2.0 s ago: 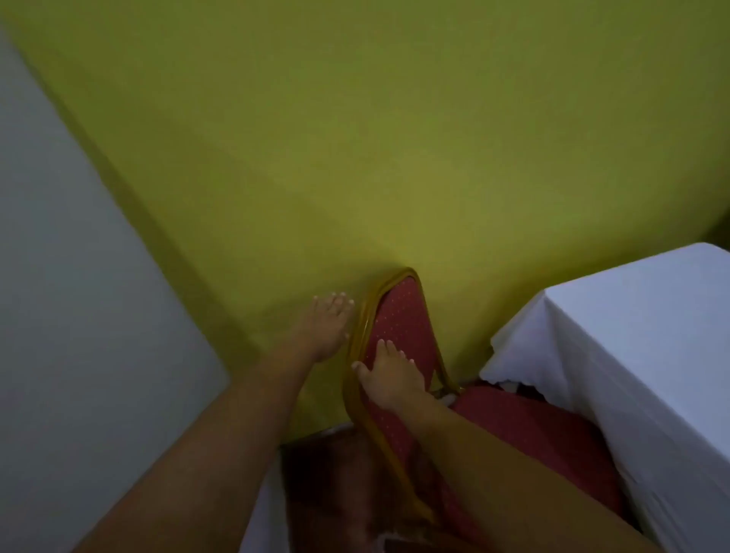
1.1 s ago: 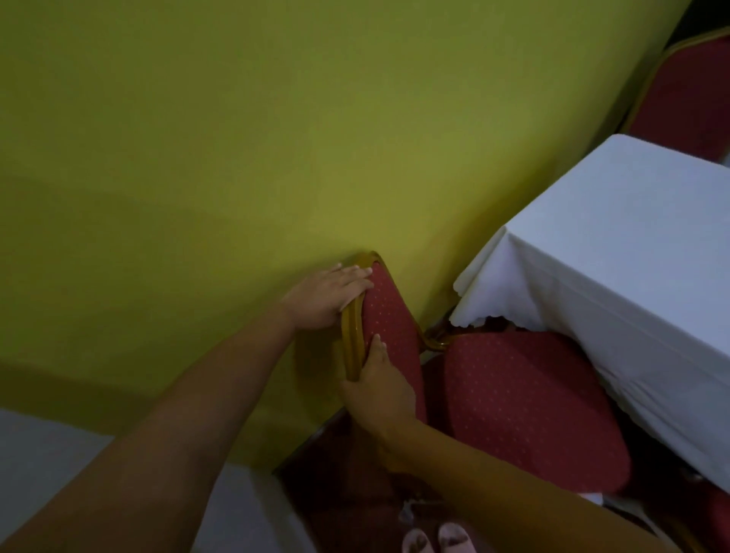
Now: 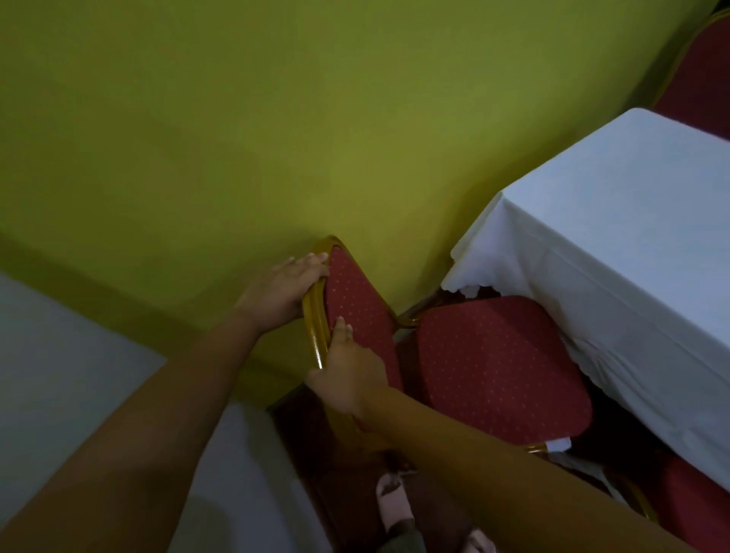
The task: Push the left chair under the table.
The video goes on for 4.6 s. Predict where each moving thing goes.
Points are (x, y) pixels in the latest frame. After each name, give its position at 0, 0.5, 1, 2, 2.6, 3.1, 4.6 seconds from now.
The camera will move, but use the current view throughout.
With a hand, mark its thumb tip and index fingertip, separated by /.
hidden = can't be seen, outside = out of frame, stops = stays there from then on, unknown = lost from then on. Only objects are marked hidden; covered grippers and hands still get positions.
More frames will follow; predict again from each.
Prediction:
red padded chair with gold frame: (445, 365) (441, 367) (481, 401) (517, 384) (532, 352) (533, 335) (510, 337)
left hand: (313, 308)/(324, 274) (320, 345)/(319, 304) (388, 396)/(391, 348) (463, 404)/(471, 363) (546, 391)/(522, 329) (562, 381)/(540, 312) outside
right hand: (307, 369)/(341, 314) (337, 408)/(356, 353) (437, 468)/(444, 406) (524, 500)/(534, 455) (602, 433)/(601, 399) (619, 414)/(626, 370) outside

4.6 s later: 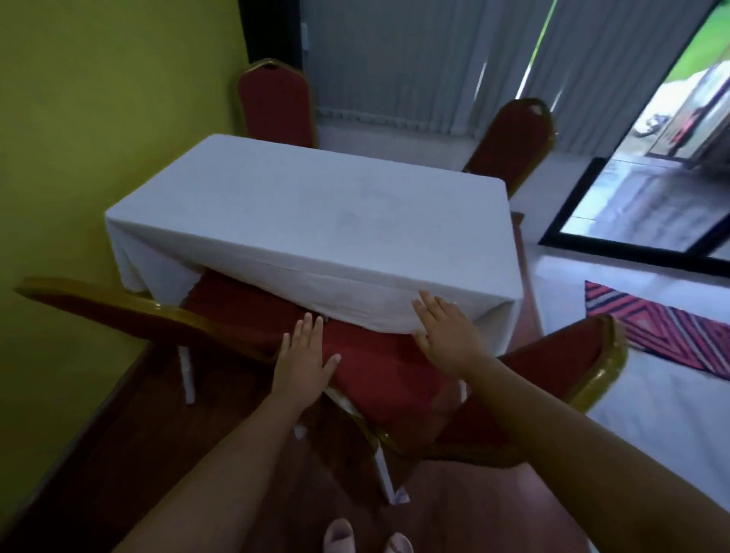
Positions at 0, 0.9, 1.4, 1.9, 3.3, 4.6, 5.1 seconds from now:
red padded chair with gold frame: (439, 399) (495, 388) (541, 409) (534, 414) (410, 369) (367, 337) (379, 345)
left hand: (337, 349)/(314, 313) (604, 386)/(563, 347) (582, 416)/(560, 381) (506, 430)/(480, 394) (351, 359)/(343, 346) (314, 306)/(312, 303) (349, 336)/(338, 311)
right hand: (414, 330)/(416, 298) (616, 337)/(589, 321) (635, 381)/(608, 366) (588, 416)/(565, 401) (425, 401)/(424, 354) (382, 353)/(390, 317) (401, 364)/(407, 325)

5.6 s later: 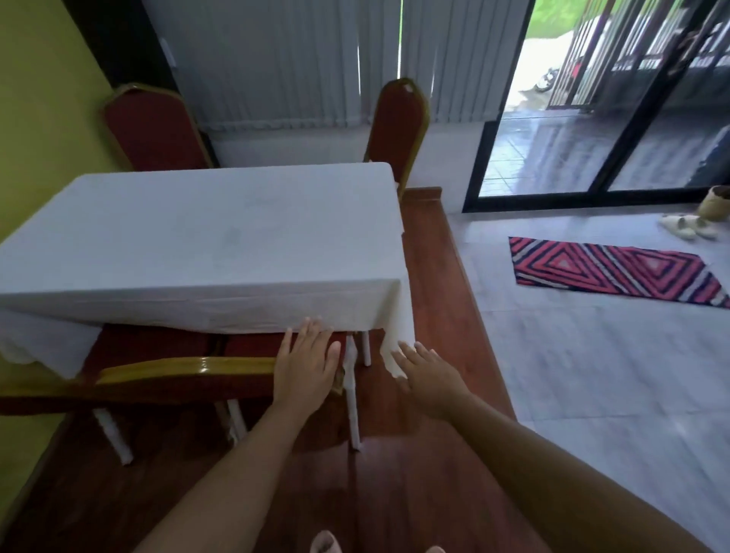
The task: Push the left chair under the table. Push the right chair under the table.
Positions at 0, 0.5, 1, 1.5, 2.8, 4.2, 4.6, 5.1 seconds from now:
left hand: (335, 342)/(329, 328) (452, 279)/(436, 264) (475, 205)/(463, 198) (471, 166)/(459, 163) (440, 74)/(431, 72) (326, 85)/(315, 90) (309, 97)/(301, 105) (287, 98)/(279, 105)
right hand: (399, 373)/(393, 344) (509, 281)/(508, 265) (510, 203)/(510, 198) (497, 167)/(495, 162) (466, 76)/(463, 76) (331, 78)/(321, 81) (309, 91)/(298, 96) (281, 93)/(271, 99)

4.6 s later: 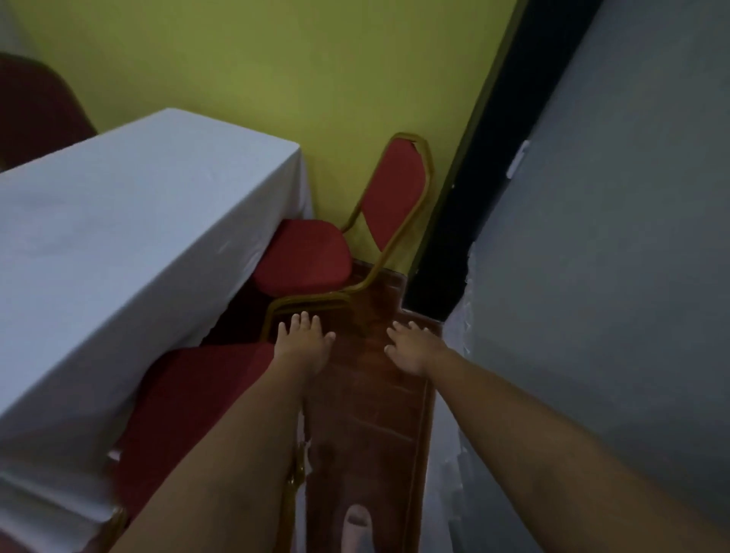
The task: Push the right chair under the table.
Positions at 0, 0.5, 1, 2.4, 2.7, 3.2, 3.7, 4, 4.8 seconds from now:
red padded chair with gold frame: (336, 251) (336, 251) (336, 251) (336, 251) (336, 251) (358, 223) (346, 227) (333, 232) (321, 237)
left hand: (330, 331)/(314, 314) (348, 290)/(330, 278) (387, 256)/(373, 246) (435, 180)/(419, 156) (433, 181)/(423, 161) (433, 182)/(417, 160) (420, 193)/(406, 166) (405, 193)/(391, 171) (398, 191)/(382, 173)
right hand: (386, 345)/(389, 326) (405, 295)/(405, 283) (425, 261)/(425, 252) (429, 145)/(414, 129) (430, 149)/(414, 132) (429, 140)/(411, 130) (418, 148)/(402, 136) (405, 149)/(390, 144) (401, 157)/(385, 151)

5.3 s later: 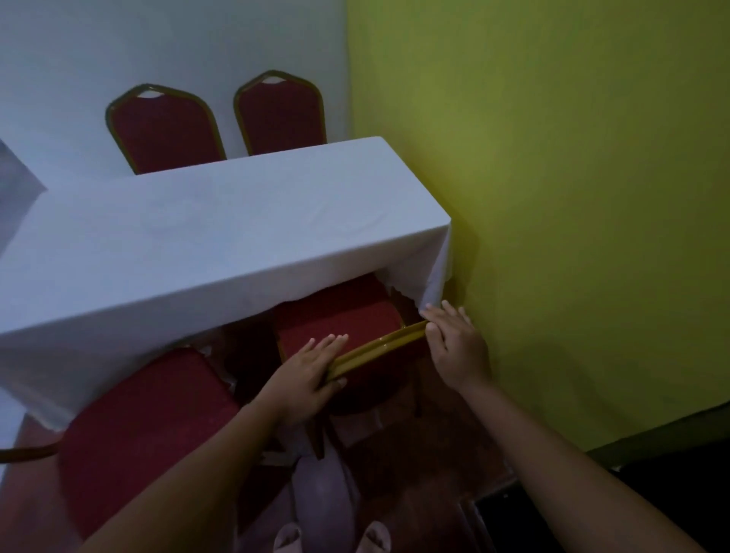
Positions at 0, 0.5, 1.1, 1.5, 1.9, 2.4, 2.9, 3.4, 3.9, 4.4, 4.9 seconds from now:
red padded chair with gold frame: (359, 336) (357, 340) (356, 320) (362, 319) (362, 316) (365, 312) (353, 328) stops
red padded chair with gold frame: (131, 445) (131, 445) (131, 445) (131, 445) (131, 445) (131, 445) (131, 445) (131, 445) (131, 445) (141, 454) (141, 456)
left hand: (345, 377)/(343, 331) (350, 376)/(332, 327) (348, 336)/(330, 299) (350, 333)/(325, 296) (349, 330)/(324, 291) (341, 334)/(314, 293) (210, 364)/(195, 333) outside outside outside outside
right hand: (432, 322)/(422, 312) (418, 312)/(426, 348) (418, 285)/(407, 283) (419, 282)/(412, 271) (416, 279)/(411, 268) (414, 291)/(420, 276) (320, 352)/(362, 325) (107, 409)/(152, 368) outside outside outside

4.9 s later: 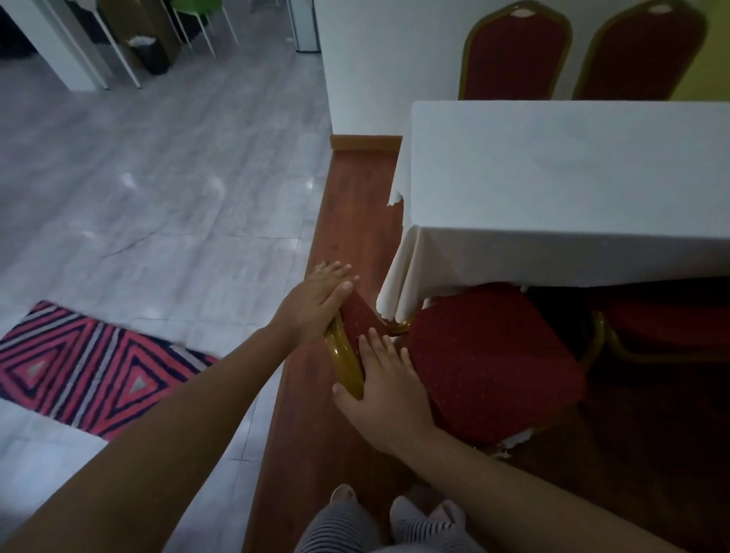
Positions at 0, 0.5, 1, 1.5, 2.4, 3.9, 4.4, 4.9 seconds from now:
red padded chair with gold frame: (439, 365) (447, 360) (461, 364) (465, 377) (494, 369) (523, 331) (532, 327) (538, 324)
left hand: (346, 280)/(358, 273) (337, 313)/(357, 282) (325, 333)/(376, 288) (354, 381)/(384, 327) (419, 410)/(448, 345) (607, 382)/(586, 328) (666, 368)/(629, 321) (707, 360)/(668, 323)
right hand: (335, 376)/(361, 326) (337, 376)/(374, 330) (347, 352)/(397, 346) (393, 396)/(430, 395) (515, 423)/(522, 403) (717, 370)/(715, 339) outside outside

